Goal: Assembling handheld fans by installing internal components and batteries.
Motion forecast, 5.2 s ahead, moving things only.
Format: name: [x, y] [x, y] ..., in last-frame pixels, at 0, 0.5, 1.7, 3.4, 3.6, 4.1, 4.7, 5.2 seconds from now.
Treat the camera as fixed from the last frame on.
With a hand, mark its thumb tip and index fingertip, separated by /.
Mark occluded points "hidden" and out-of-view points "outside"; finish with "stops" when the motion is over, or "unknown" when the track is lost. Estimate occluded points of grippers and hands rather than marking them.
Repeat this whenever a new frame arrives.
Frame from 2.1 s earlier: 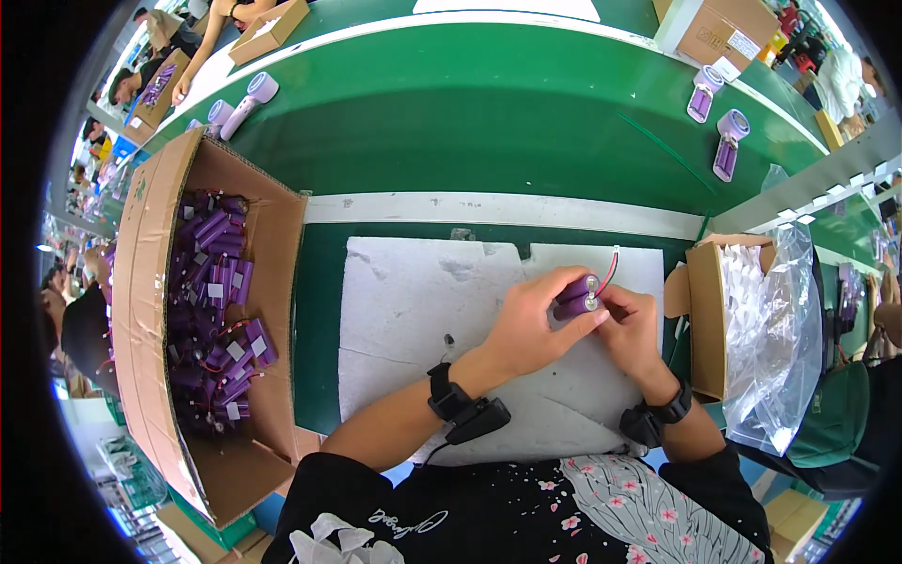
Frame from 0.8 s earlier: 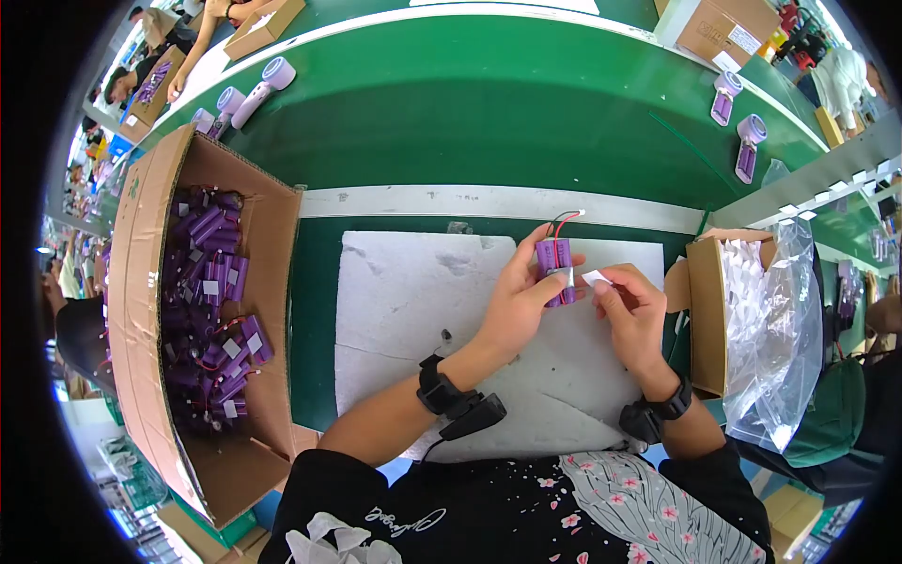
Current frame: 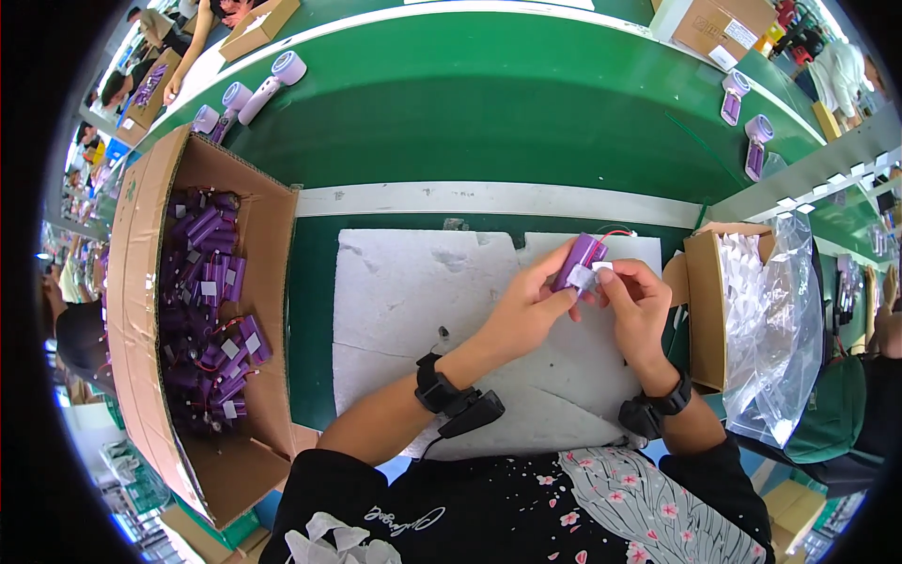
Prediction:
purple battery pack with wires: [579, 266] [571, 247] [580, 270] [580, 261] stops
small white backing paper: [602, 266] [611, 264] [679, 154] stops
left hand: [577, 294]/[585, 238] [556, 268]/[563, 221] [559, 282]/[582, 251] [559, 271]/[571, 242] [555, 269]/[566, 242] [561, 274]/[572, 246] [562, 274]/[575, 247] [559, 270]/[570, 240]
right hand: [602, 273]/[601, 270] [613, 267]/[609, 262] [615, 269]/[611, 266] [626, 264]/[616, 266] [619, 263]/[613, 266] [620, 269]/[614, 271] [623, 263]/[617, 265] [626, 259]/[616, 260]

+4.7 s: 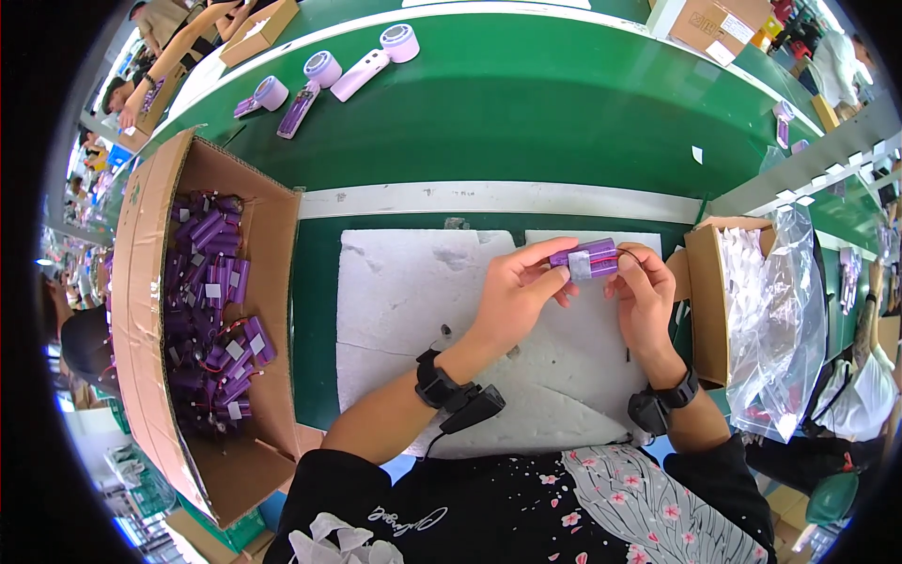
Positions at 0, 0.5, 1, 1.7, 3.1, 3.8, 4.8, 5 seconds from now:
right hand: [624, 259]/[618, 260] [626, 255]/[617, 256] [620, 260]/[615, 265] [625, 258]/[619, 261] [624, 261]/[632, 250] [625, 258]/[639, 243] [625, 258]/[646, 236] [625, 257]/[645, 238]

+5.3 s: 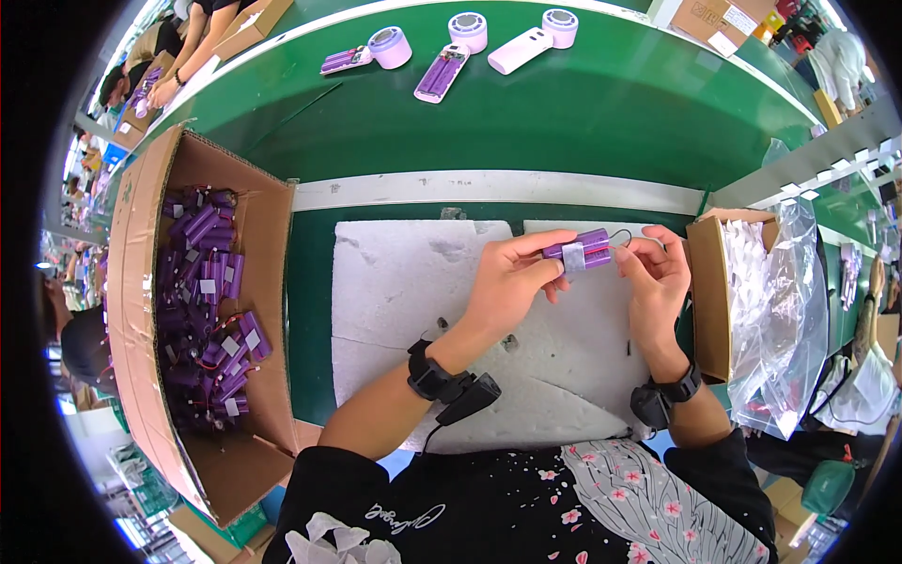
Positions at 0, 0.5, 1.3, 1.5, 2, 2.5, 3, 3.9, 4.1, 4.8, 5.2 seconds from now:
right hand: [622, 250]/[643, 229] [620, 253]/[640, 227] [616, 256]/[630, 227] [613, 257]/[625, 229] [616, 251]/[629, 232] [617, 254]/[637, 225] [613, 256]/[625, 230] [612, 256]/[626, 232] [611, 255]/[622, 233] [626, 251]/[636, 220] [626, 249]/[635, 224]

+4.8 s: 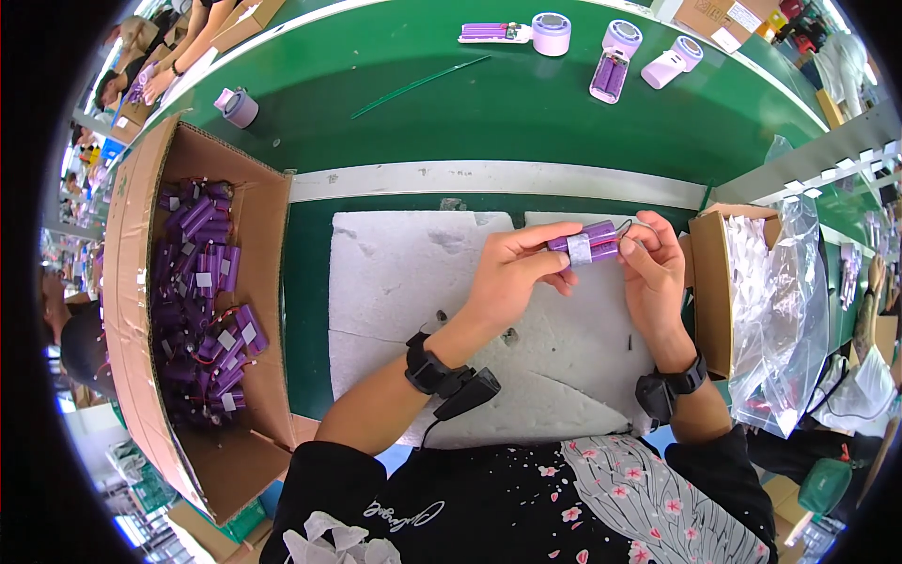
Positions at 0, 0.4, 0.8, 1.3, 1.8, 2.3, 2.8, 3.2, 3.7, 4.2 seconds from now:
right hand: [628, 245]/[639, 214] [628, 243]/[637, 218] [622, 248]/[637, 219] [618, 247]/[634, 219] [623, 244]/[638, 219] [621, 243]/[631, 225] [622, 243]/[628, 227] [634, 237]/[637, 226] [656, 231]/[654, 223] [648, 231]/[630, 214]

